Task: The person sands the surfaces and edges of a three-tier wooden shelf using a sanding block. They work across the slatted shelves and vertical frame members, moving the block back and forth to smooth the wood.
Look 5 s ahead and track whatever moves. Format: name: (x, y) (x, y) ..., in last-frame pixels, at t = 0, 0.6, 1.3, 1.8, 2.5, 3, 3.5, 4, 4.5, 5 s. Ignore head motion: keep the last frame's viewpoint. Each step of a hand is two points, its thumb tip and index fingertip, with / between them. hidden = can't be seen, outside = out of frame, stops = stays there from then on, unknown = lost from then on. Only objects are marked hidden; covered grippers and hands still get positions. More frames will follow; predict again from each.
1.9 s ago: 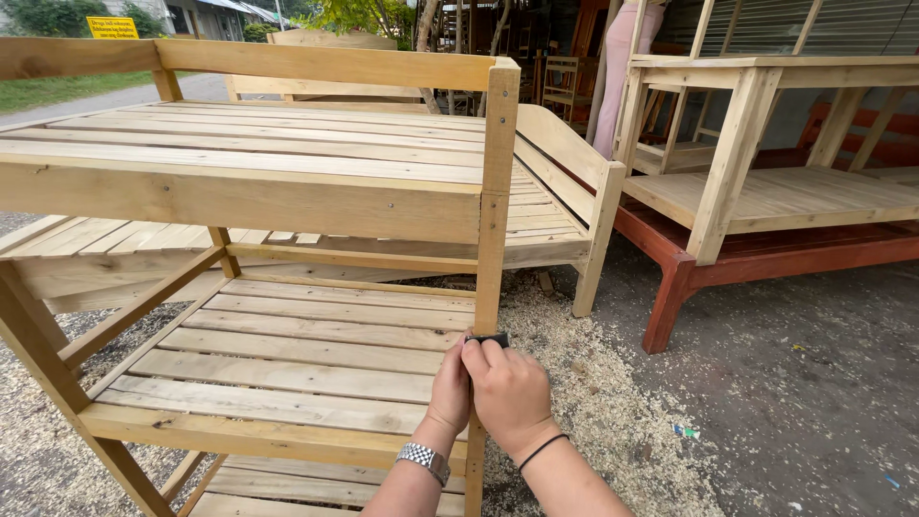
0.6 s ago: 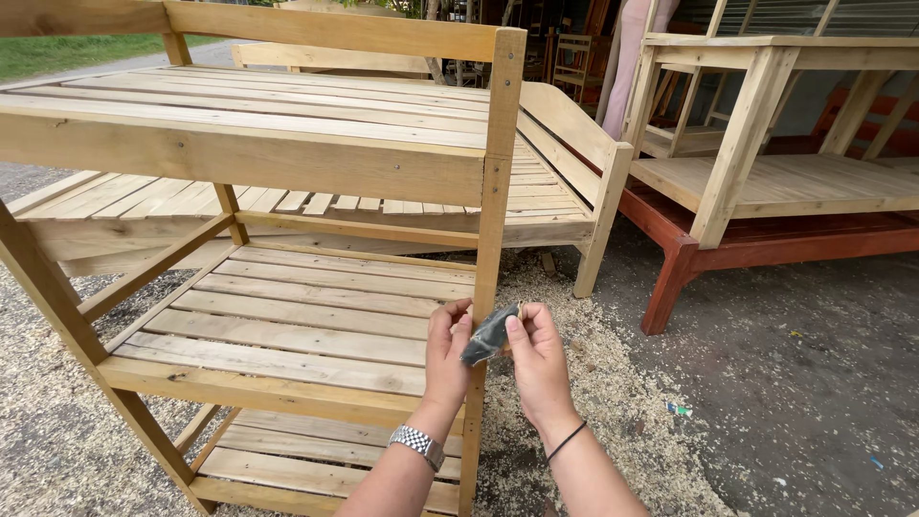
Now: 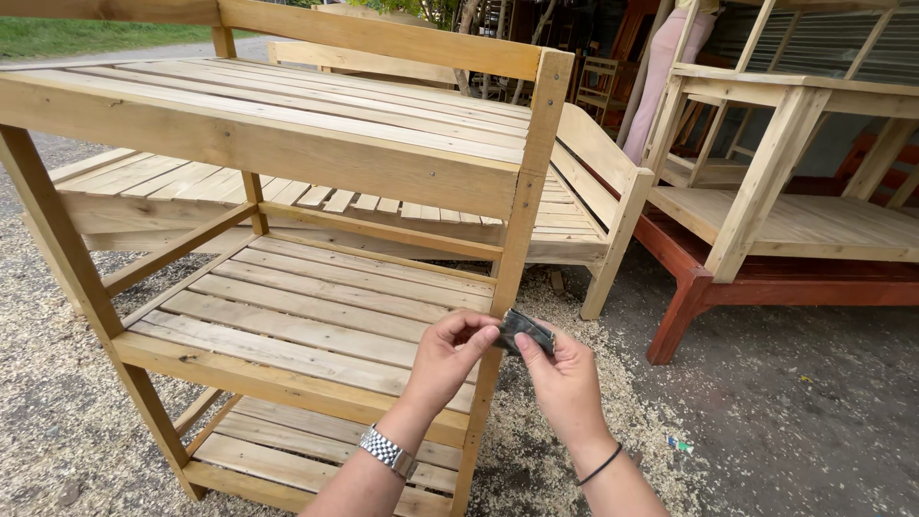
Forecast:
dark folded sandpaper block: (524, 333) (507, 292) (510, 318) (505, 318) (476, 409) (476, 385) (480, 446) (481, 404) (484, 417) (491, 382)
left hand: (493, 332)/(498, 327) (466, 302)/(507, 325) (466, 316)/(509, 316) (474, 312)/(486, 300) (476, 303)/(494, 311) (473, 303)/(495, 309) (479, 298)/(499, 310) (476, 296)/(498, 307) (482, 295)/(503, 306) (469, 328)/(480, 328)
right hand: (522, 339)/(517, 317) (519, 302)/(490, 282) (515, 329)/(492, 306) (497, 338)/(511, 305) (472, 423)/(491, 383) (473, 419)/(488, 373) (480, 462)/(488, 434) (481, 433)/(487, 401) (486, 424)/(489, 404) (501, 414)/(491, 376)

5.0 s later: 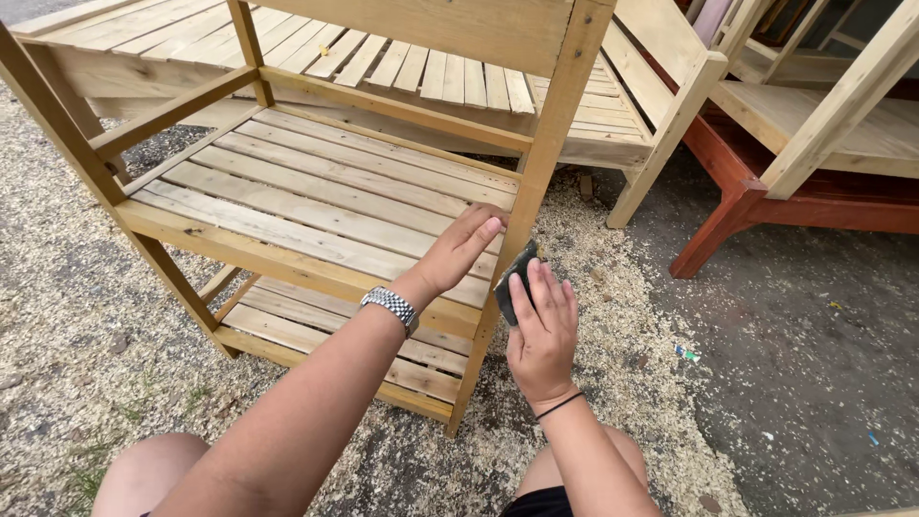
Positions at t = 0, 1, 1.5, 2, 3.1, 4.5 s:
dark folded sandpaper block: (515, 283) (493, 319) (488, 327) (489, 348) (488, 275) (484, 291)
left hand: (498, 223)/(509, 225) (443, 345)/(446, 276) (445, 345)/(447, 277) (450, 331)/(445, 272) (481, 305)/(482, 271) (474, 317)/(481, 282)
right hand: (523, 316)/(516, 277) (520, 327)/(492, 310) (510, 336)/(484, 319) (510, 375)/(482, 351) (522, 134)/(530, 137) (524, 135)/(523, 160)

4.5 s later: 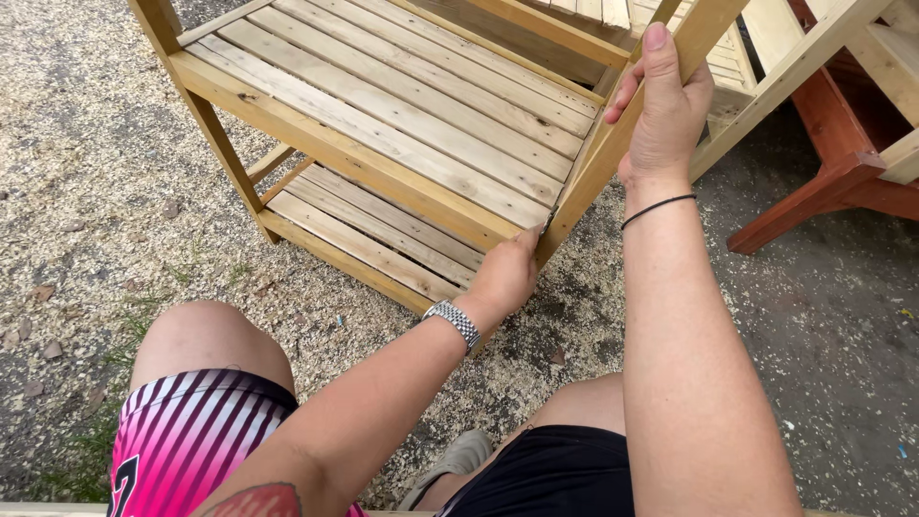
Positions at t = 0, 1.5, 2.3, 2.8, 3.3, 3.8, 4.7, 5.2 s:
dark folded sandpaper block: (547, 224) (545, 217) (544, 226) (553, 209) (563, 195) (570, 180) (646, 231) (611, 187)
left hand: (531, 250)/(546, 214) (533, 232)/(544, 211) (533, 242)/(545, 217) (540, 232)/(550, 210) (543, 227)/(556, 201) (548, 215)/(562, 187) (610, 219)/(621, 166) (658, 92)/(656, 112)
right hand: (663, 29)/(645, 68) (637, 60)/(620, 87) (646, 58)/(624, 88) (642, 62)/(622, 93) (645, 55)/(626, 88) (644, 51)/(623, 85) (664, 233)/(658, 211) (592, 209)/(621, 176)

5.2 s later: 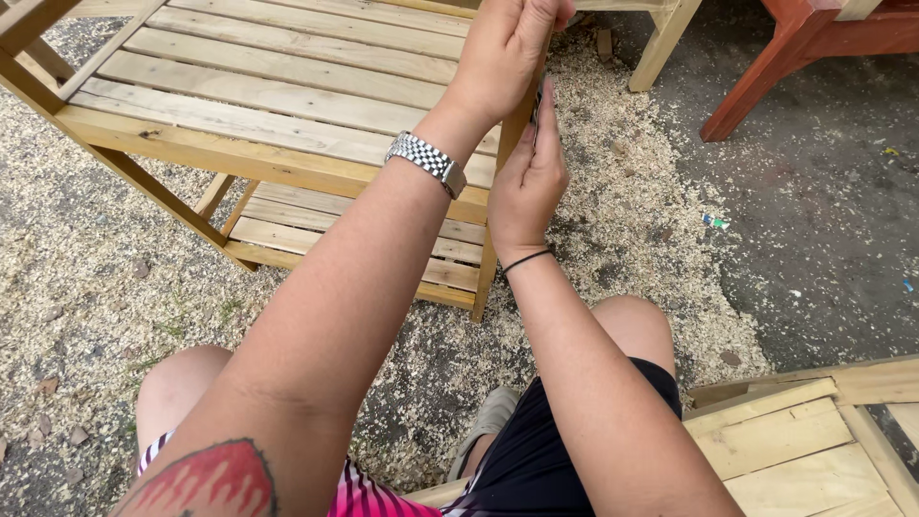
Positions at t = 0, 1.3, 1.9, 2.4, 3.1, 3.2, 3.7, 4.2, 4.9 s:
dark folded sandpaper block: (538, 106) (518, 188) (516, 177) hidden hidden hidden hidden hidden hidden
left hand: outside/(564, 10) outside/(550, 6) (561, 29)/outside (529, 58)/outside (512, 77)/(487, 25) (517, 78)/(492, 25) (516, 69)/(498, 45) (515, 65)/(495, 39) (516, 72)/(495, 48)
right hand: (527, 136)/(545, 92) (507, 201)/(518, 173) (507, 190)/(525, 158) (540, 186)/(542, 149) (510, 194)/(488, 158) (514, 163)/(498, 125) (521, 140)/(502, 104) (509, 130)/(499, 92) (498, 186)/(476, 161)

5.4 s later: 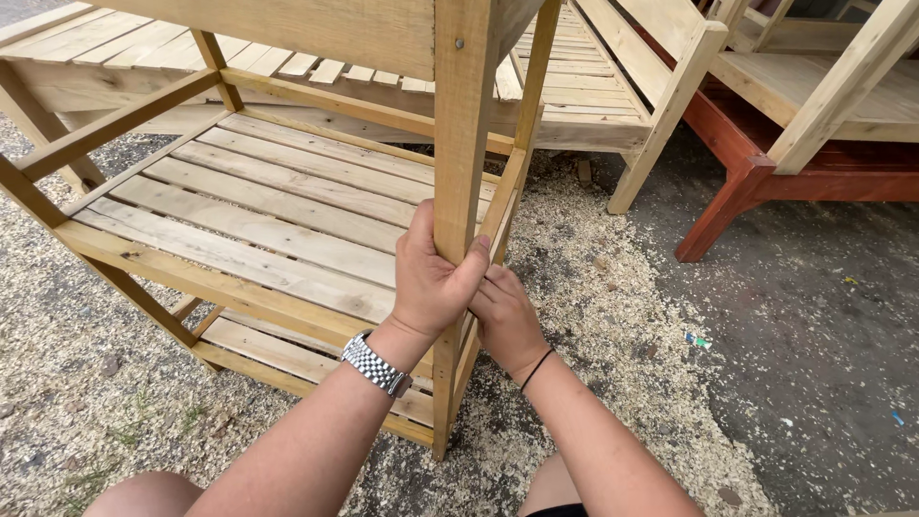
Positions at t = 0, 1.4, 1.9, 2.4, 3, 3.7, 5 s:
dark folded sandpaper block: hidden hidden (475, 287) (478, 255) (469, 289) (508, 284) hidden
right hand: (475, 302)/(455, 283) (477, 309)/(460, 289) (490, 288)/(470, 264) (487, 265)/(470, 248) (468, 314)/(449, 292) (521, 296)/(524, 273) (476, 316)/(454, 304)

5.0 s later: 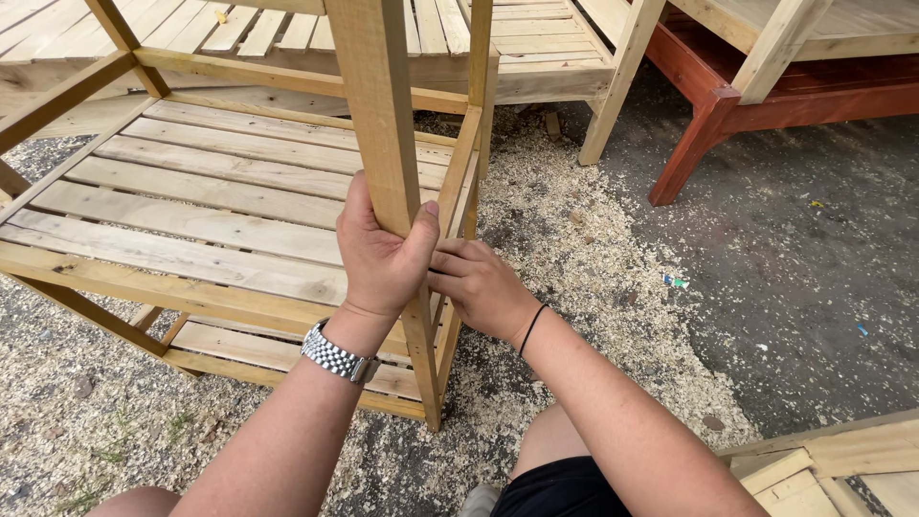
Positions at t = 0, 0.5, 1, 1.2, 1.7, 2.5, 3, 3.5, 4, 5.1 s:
dark folded sandpaper block: hidden hidden hidden hidden hidden (435, 287) (438, 252) (434, 244) (427, 283) (437, 243)
left hand: (427, 203)/(403, 186) (426, 201)/(405, 188) (423, 200)/(404, 189) (420, 209)/(398, 191) (427, 213)/(405, 193) (425, 222)/(403, 202) (420, 217)/(399, 198) (421, 213)/(399, 194) (420, 215)/(399, 195) (419, 208)/(398, 190)
right hand: (450, 282)/(425, 273) (456, 259)/(423, 248) (452, 244)/(419, 224) (440, 280)/(418, 275) (451, 259)/(414, 243) (445, 288)/(411, 244) (444, 257)/(410, 240) (444, 253)/(419, 216) (439, 285)/(415, 241) (454, 258)/(428, 245)

